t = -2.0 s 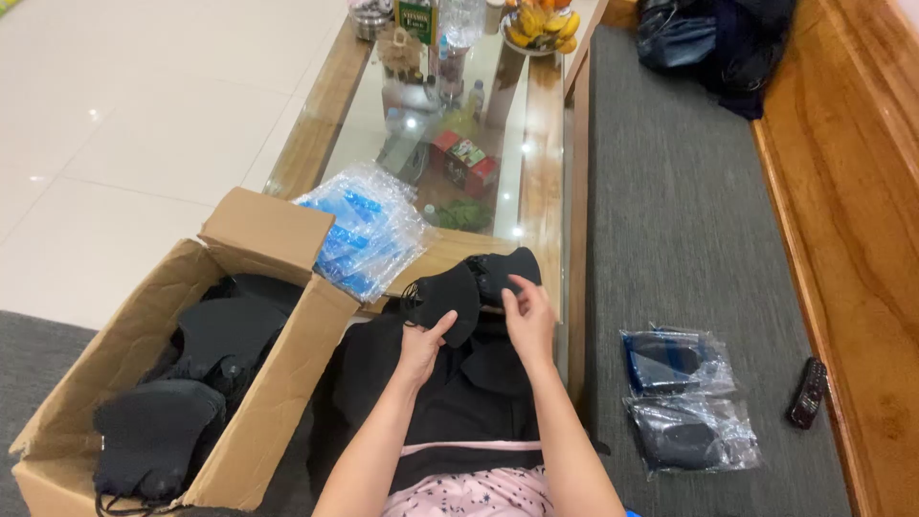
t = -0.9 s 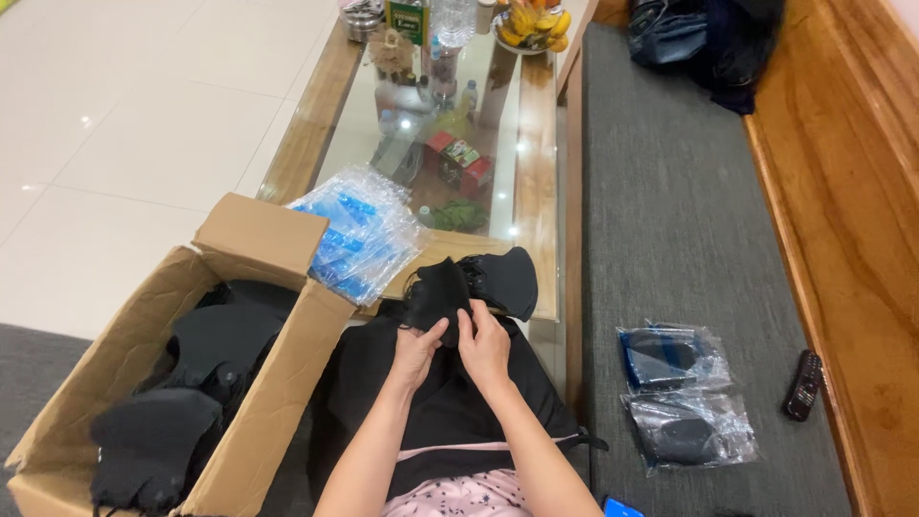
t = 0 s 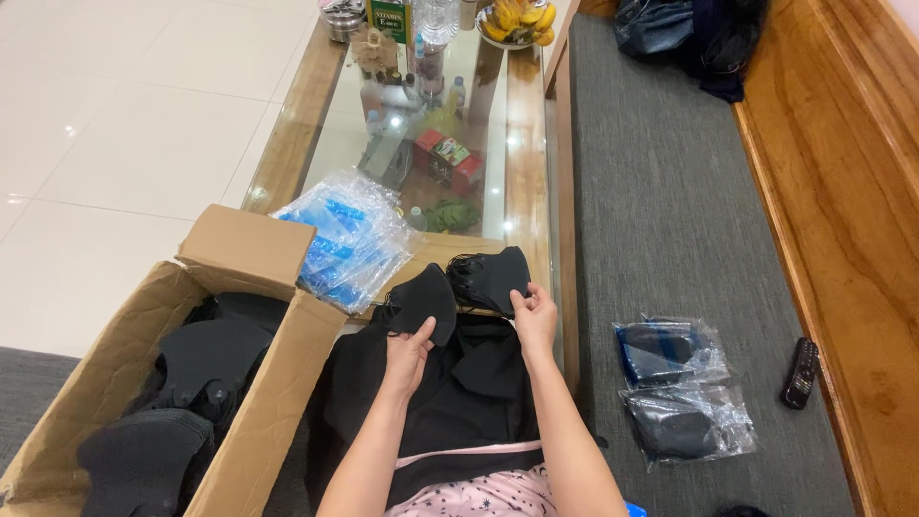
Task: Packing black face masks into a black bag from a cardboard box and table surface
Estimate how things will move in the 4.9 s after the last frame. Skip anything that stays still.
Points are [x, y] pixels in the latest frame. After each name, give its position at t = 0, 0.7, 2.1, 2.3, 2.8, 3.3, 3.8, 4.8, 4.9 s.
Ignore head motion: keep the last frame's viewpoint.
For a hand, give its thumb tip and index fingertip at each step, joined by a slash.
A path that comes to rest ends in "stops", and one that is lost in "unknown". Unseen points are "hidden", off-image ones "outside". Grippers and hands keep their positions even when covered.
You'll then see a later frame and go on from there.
black face mask: hidden hidden hidden [425, 302] [492, 275] [495, 276] [493, 275] hidden hidden
right hand: [513, 293]/[524, 287] [511, 298]/[522, 279] [446, 325]/[448, 317] [453, 312]/[454, 304] [510, 294]/[519, 285] [510, 300]/[523, 284] [512, 300]/[526, 283] [452, 315]/[453, 291] [444, 317]/[446, 300]

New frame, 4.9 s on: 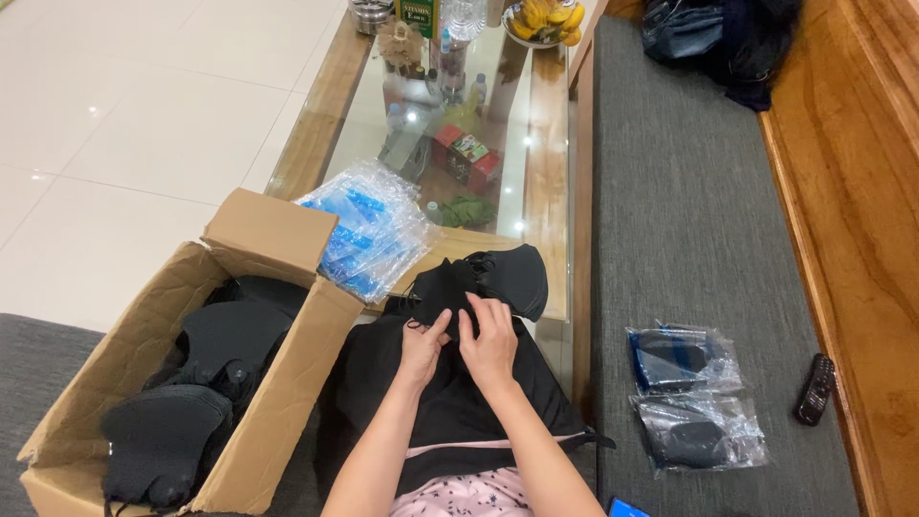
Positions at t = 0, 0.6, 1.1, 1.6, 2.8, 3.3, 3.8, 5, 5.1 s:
black face mask: hidden [451, 282] [510, 264] [515, 270] hidden hidden hidden hidden hidden
left hand: [453, 307]/[446, 306] [451, 318]/[433, 323] [449, 304]/[446, 306] [449, 306]/[444, 305] [452, 312]/[449, 301] [450, 313]/[447, 303] [455, 313]/[450, 304] [459, 313]/[452, 294] [455, 309]/[452, 294]
right hand: [462, 310]/[465, 292] [469, 305]/[462, 298] [521, 287]/[533, 278] [530, 293]/[546, 281] [521, 295]/[536, 278] [458, 313]/[468, 298] [464, 312]/[467, 306] [526, 290]/[560, 273] [528, 290]/[561, 276]

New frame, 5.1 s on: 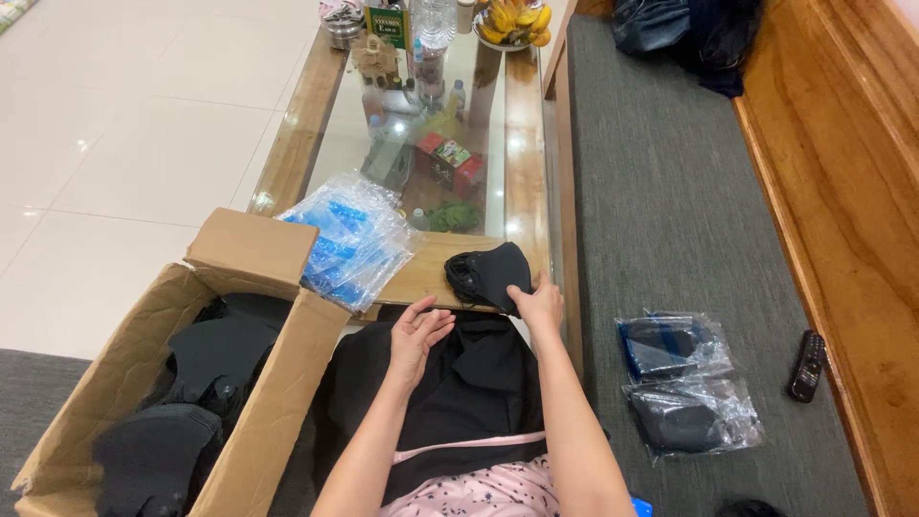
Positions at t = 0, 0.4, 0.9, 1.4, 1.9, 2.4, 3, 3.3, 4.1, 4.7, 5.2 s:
stack of black face masks: [491, 276] [488, 275] [495, 277] [492, 275] [494, 273] [498, 277] [462, 339] [462, 341] [474, 340] [491, 336] [505, 267]
clear plastic bag with blue print: hidden hidden hidden hidden hidden hidden hidden hidden [356, 219] [436, 262] [435, 264]
left hand: [438, 313]/[435, 298] [473, 283]/[462, 239] [479, 288]/[493, 250] [483, 292]/[494, 260] [485, 290]/[494, 257] [484, 290]/[475, 245] [458, 334]/[449, 310] [456, 333]/[452, 320] [376, 245]/[359, 220] [405, 299]/[424, 288] [465, 278]/[460, 278]
right hand: [510, 289]/[543, 273] [497, 288]/[509, 276] [500, 294]/[508, 274] [497, 297]/[504, 261] [499, 291]/[508, 264] [498, 295]/[505, 278] [473, 352]/[477, 336] [466, 353]/[469, 328] [482, 351]/[481, 333] [498, 345]/[498, 327] [501, 273]/[516, 262]

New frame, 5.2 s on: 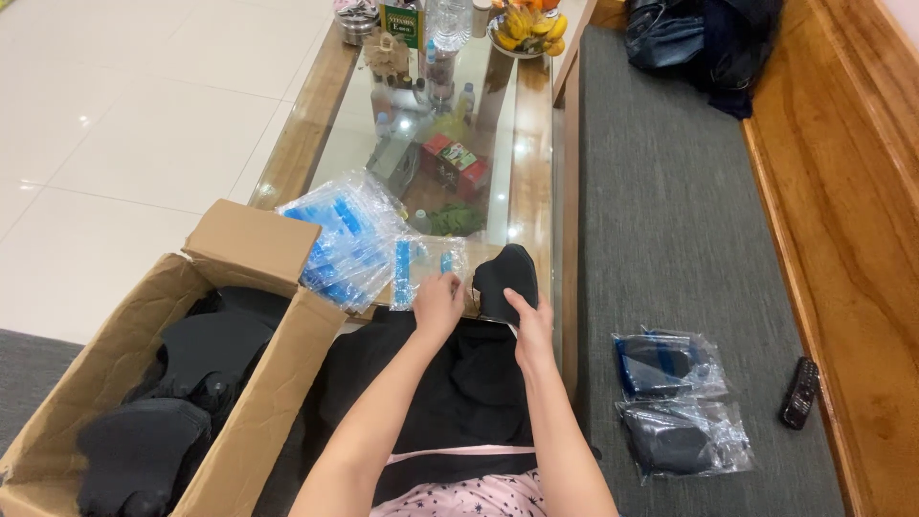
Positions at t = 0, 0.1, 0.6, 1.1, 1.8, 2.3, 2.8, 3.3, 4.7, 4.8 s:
stack of black face masks: [505, 283] [503, 284] [504, 285] [495, 301] [493, 323] [494, 315] [490, 325] [485, 313] [549, 303] [565, 305]
clear plastic bag with blue print: [434, 273] [433, 274] [438, 273] [442, 262] [456, 276] [474, 271] [470, 290] [485, 314] [553, 304] [571, 306]
left hand: [463, 288]/[458, 289] [463, 287]/[461, 288] [469, 294]/[466, 292] [459, 289]/[460, 288] [464, 303]/[465, 302] [479, 324]/[487, 306] [458, 308]/[449, 287] [485, 342]/[479, 326] [435, 334]/[449, 311] [433, 334]/[448, 311]
right hand: [501, 288]/[516, 277] [498, 286]/[512, 277] [498, 285]/[514, 281] [488, 298]/[520, 293] [490, 319]/[501, 314] [489, 319]/[495, 299] [488, 311]/[493, 304] [481, 323]/[495, 301] [531, 307]/[547, 291] [556, 312]/[577, 298]

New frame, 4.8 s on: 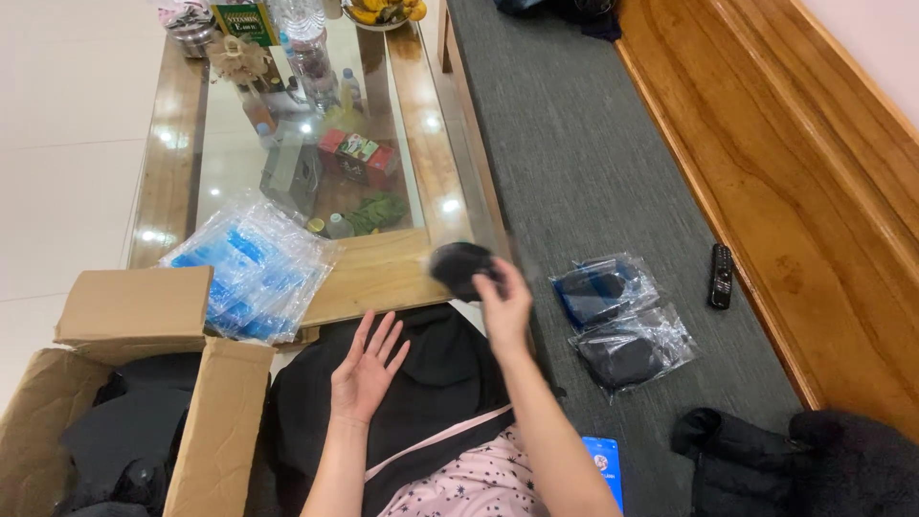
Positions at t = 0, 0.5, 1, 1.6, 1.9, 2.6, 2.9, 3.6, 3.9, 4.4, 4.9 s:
stack of black face masks: [465, 271] [581, 337] [606, 325] [589, 330] stops
clear plastic bag with blue print: [468, 271] [586, 338] [611, 326] [592, 329] stops
stack of black face masks: outside outside outside outside outside outside outside [191, 387] [386, 299] [392, 281] [385, 273]
left hand: [358, 339]/[371, 310] [356, 337]/[370, 311] [352, 338]/[364, 311] [367, 386]/[371, 361] [129, 452]/[107, 413] outside outside [231, 377]/[199, 358] [406, 311]/[381, 261] [395, 296]/[387, 257] [382, 286]/[380, 253]
right hand: [476, 277]/[492, 257] [587, 335]/[611, 332] [616, 322]/[650, 328] [458, 345]/[461, 327] [444, 352]/[441, 340] [427, 350]/[420, 346] [427, 349]/[420, 346] [395, 350]/[389, 329] [403, 303]/[398, 279] [402, 291]/[406, 265] [392, 285]/[398, 264]

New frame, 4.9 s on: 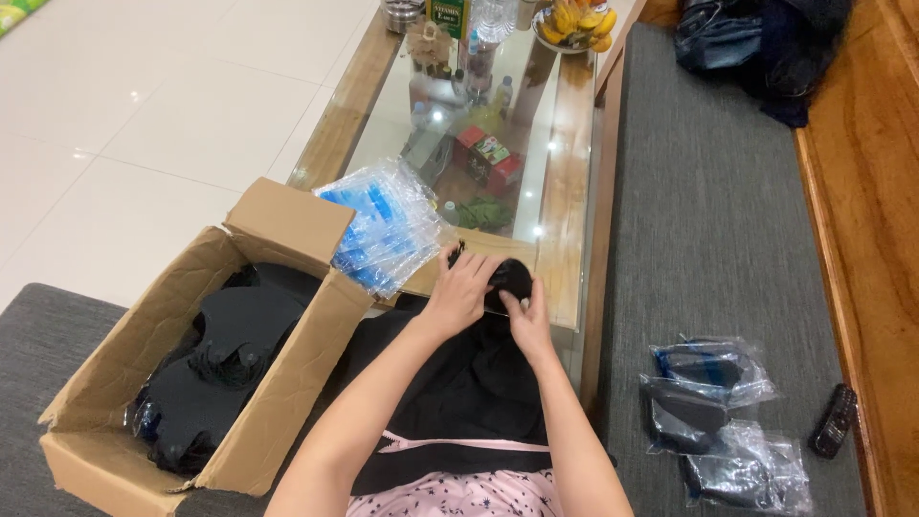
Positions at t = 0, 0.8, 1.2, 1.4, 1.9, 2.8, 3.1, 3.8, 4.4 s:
stack of black face masks: [503, 277] [497, 273] [508, 265] [481, 283] [456, 294] [438, 290] [436, 289] [440, 288] [445, 297]
left hand: [491, 288]/[503, 257] [489, 290]/[497, 249] [484, 293]/[468, 281] [487, 297]/[470, 302] [468, 304]/[457, 289] [454, 306]/[446, 290] [454, 304]/[446, 286] [455, 305]/[448, 285] [466, 312]/[461, 300]
right hand: [499, 290]/[511, 273] [493, 288]/[510, 263] [510, 278]/[525, 266] [497, 289]/[510, 271] [479, 313]/[495, 280] [529, 284]/[532, 285] [533, 286]/[549, 281] [520, 300]/[525, 281] [465, 274]/[475, 251]

